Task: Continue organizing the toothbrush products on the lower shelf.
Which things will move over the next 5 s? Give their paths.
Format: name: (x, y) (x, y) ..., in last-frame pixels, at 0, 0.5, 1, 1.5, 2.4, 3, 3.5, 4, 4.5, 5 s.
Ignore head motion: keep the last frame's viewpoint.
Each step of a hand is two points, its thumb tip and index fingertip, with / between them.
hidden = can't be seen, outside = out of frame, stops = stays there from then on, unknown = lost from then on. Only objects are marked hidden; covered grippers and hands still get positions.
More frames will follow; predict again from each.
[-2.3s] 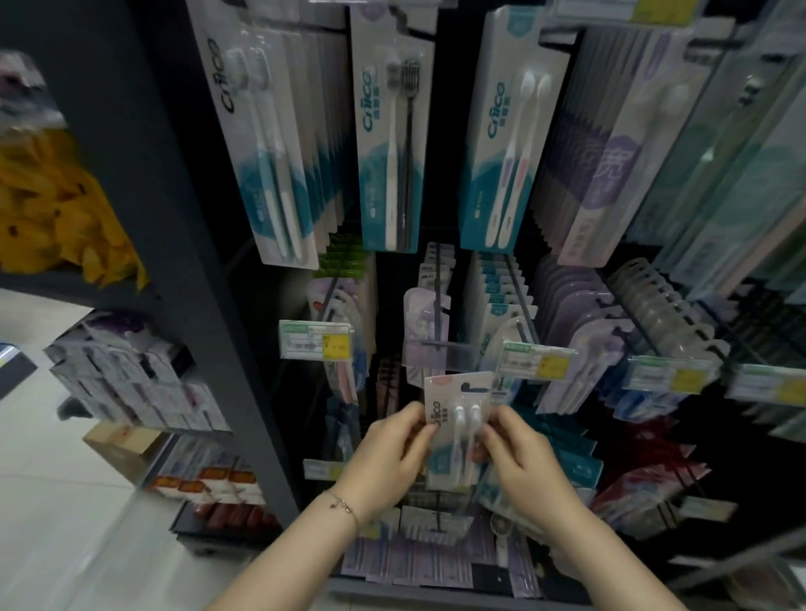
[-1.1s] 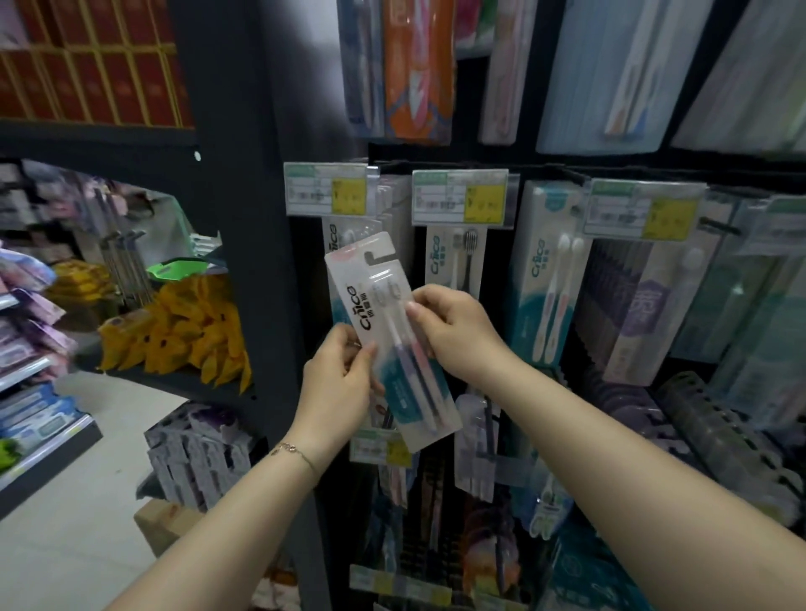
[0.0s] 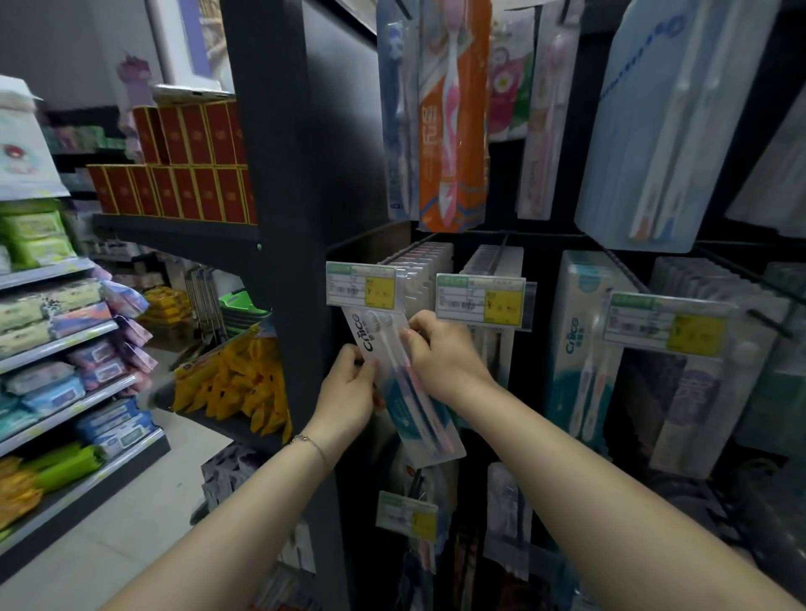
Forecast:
white and teal Cnice twin toothbrush pack: (403, 382) (405, 376) (398, 356) stops
purple twin toothbrush pack: (506, 519) (506, 519) (506, 519) (506, 519) (506, 519) (519, 503) (518, 509) (522, 537) (516, 594) outside
blue and white oval twin toothbrush pack: (588, 574) (588, 574) (588, 574) (588, 574) (588, 574) (588, 574) (591, 569) (605, 608) outside outside
left hand: (369, 353)/(377, 361) (379, 352)/(385, 355) (387, 378)/(375, 379) (460, 486)/(447, 494) (498, 557)/(497, 537) (493, 490)/(490, 475) (490, 482)/(488, 465) (499, 497)/(506, 492) (488, 531)/(503, 536) (503, 576)/(509, 589)
right hand: (407, 323)/(404, 341) (417, 334)/(415, 351) (438, 370)/(452, 373) (528, 483)/(538, 485) outside (617, 602)/(633, 560) (617, 598)/(607, 575) outside/(629, 594) outside outside

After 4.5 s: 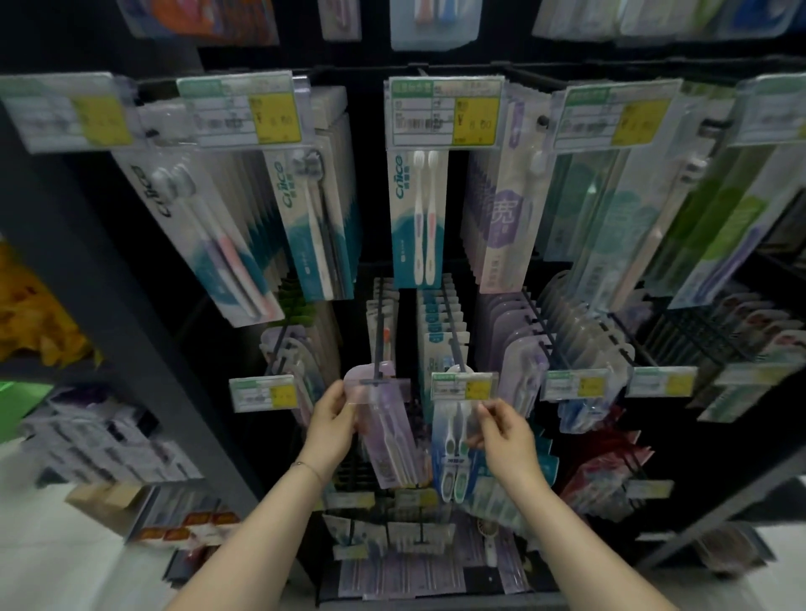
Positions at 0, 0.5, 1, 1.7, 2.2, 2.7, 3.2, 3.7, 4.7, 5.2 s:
purple twin toothbrush pack: (384, 426) (389, 464) (465, 466) (554, 439) (568, 424) (553, 411) (536, 386) (527, 381) stops
blue and white oval twin toothbrush pack: (453, 441) (466, 469) (527, 457) (620, 429) (605, 423) (601, 420) (595, 409) stops
left hand: (358, 388)/(371, 387) (374, 417)/(379, 425) (443, 422)/(443, 427) (516, 400)/(516, 407) (522, 393)/(534, 380) (519, 375)/(516, 384) (511, 357)/(504, 368) (510, 393)/(499, 391) (450, 427)/(433, 432) (343, 440)/(334, 443)
right hand: (480, 406)/(474, 416) (488, 432)/(482, 444) (548, 423)/(543, 437) (643, 391)/(639, 388) (636, 391)/(624, 384) (635, 396)/(628, 391) (629, 395)/(621, 388) (638, 395)/(638, 394) (487, 426)/(495, 422) (377, 442)/(391, 440)

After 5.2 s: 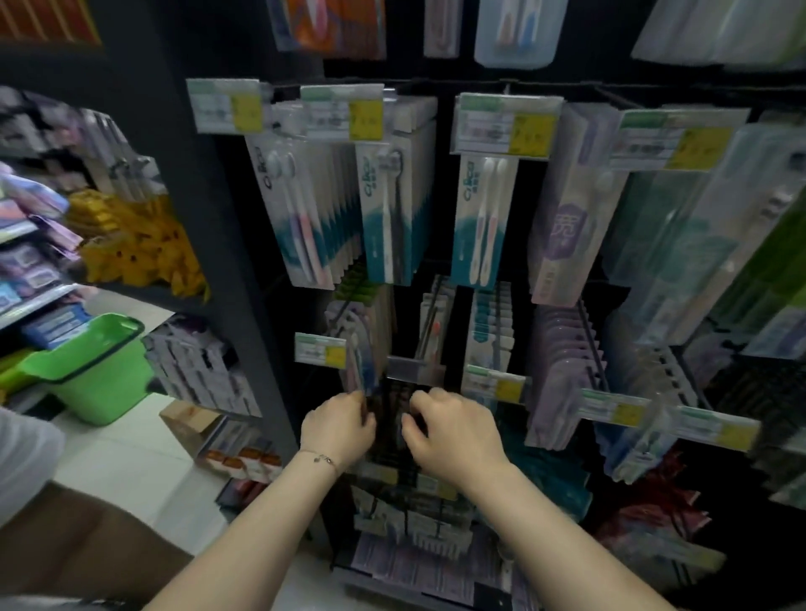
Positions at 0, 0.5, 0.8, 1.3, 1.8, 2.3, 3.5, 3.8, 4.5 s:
pink Gudiao single toothbrush pack: (353, 355) (347, 350) (343, 347) (338, 341) (328, 367) (317, 385) (328, 396) (336, 410) (343, 422)
blue and white oval twin toothbrush pack: (366, 353) (363, 349) (361, 347) (358, 344) (353, 356) (346, 378) (352, 389) (355, 387) (352, 378)
left hand: (376, 408)/(368, 410) (341, 397)/(331, 382) (330, 379)/(332, 380) (333, 356)/(343, 351) (323, 357)/(326, 361) (310, 361)/(318, 356) (325, 364)/(331, 354) (324, 367)/(334, 363) (327, 363)/(344, 364)
right hand: (402, 410)/(415, 414) (369, 422)/(376, 415) (376, 384)/(381, 368) (368, 353)/(364, 351) (365, 355)/(361, 361) (361, 367)/(354, 373) stops

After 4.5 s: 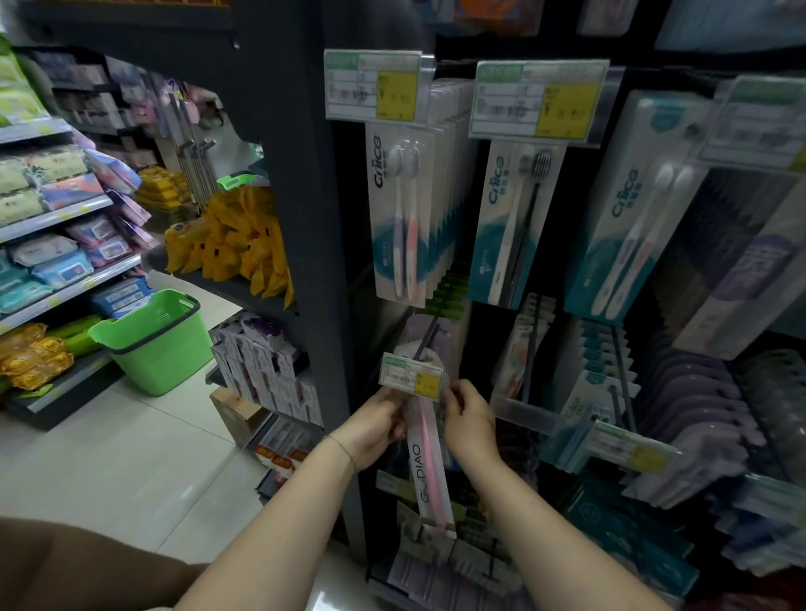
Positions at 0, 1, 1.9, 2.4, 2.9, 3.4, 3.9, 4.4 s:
pink Gudiao single toothbrush pack: (428, 460) (410, 470) (383, 428) (398, 483) (500, 507) (644, 556) (715, 572) (705, 567)
blue and white oval twin toothbrush pack: (441, 409) (442, 416) (422, 434) (460, 491) (564, 527) (749, 598) outside outside
left hand: (406, 384)/(424, 387) (407, 393)/(413, 403) (363, 390)/(371, 407) (390, 447)/(394, 462) (497, 474)/(499, 483) (642, 516)/(637, 531) (706, 529)/(713, 526) (699, 520)/(697, 530)
right hand: (447, 388)/(441, 396) (451, 382)/(446, 392) (440, 398)/(435, 419) (484, 458)/(476, 477) (595, 499)/(581, 514) (781, 564)/(761, 582) outside outside

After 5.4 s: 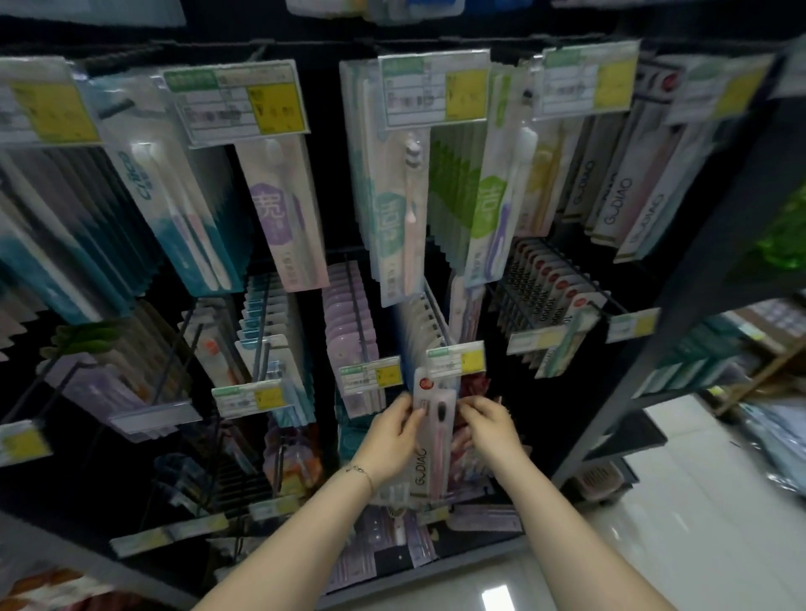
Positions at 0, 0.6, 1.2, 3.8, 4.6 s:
pink Gudiao single toothbrush pack: (433, 435) (525, 401) (556, 368) (575, 347) (575, 347)
lilac-pink twin toothbrush pack: (465, 309) (465, 309) (465, 309) (490, 317) (513, 372)
left hand: (423, 405)/(429, 409) (521, 377)/(527, 372) (555, 350)/(560, 348) (480, 312)/(477, 326) (486, 362)/(491, 356)
right hand: (460, 402)/(450, 406) (546, 378)/(539, 385) (579, 350)/(566, 354) (529, 370)/(533, 379) (537, 372)/(538, 376)

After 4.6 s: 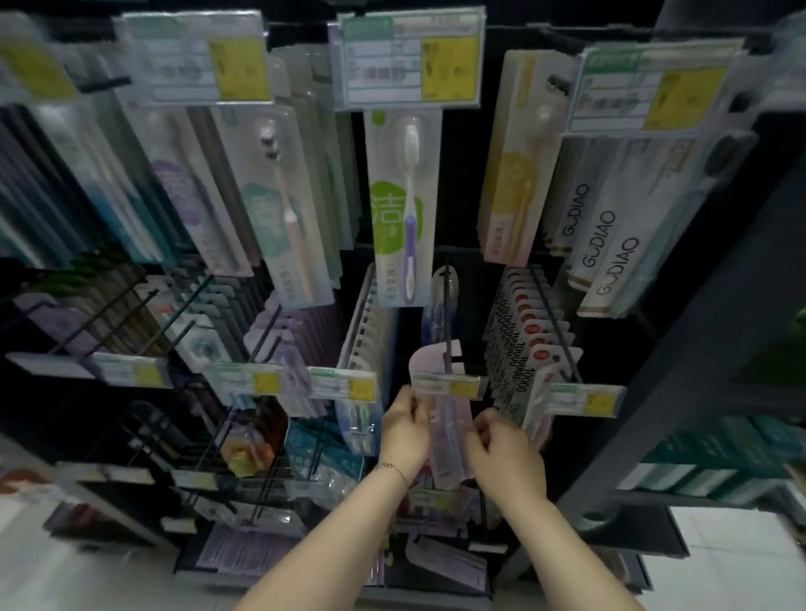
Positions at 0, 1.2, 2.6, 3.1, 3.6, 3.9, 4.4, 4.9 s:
lilac-pink twin toothbrush pack: (443, 416) (333, 479) (276, 416) (271, 393) (268, 393) (268, 393) (268, 393) hidden
left hand: (422, 396)/(431, 391) (323, 458)/(338, 451) (274, 398)/(275, 406) (220, 414)/(226, 415) (96, 426)/(98, 423) (55, 421)/(58, 416) (49, 363)/(70, 360) (37, 313)/(74, 322)
right hand: (471, 424)/(473, 429) (352, 463)/(351, 465) (302, 399)/(311, 400) (296, 404)/(309, 410) (146, 428)/(164, 417) (105, 406)/(121, 397) (93, 347)/(105, 340) (98, 333)/(89, 333)

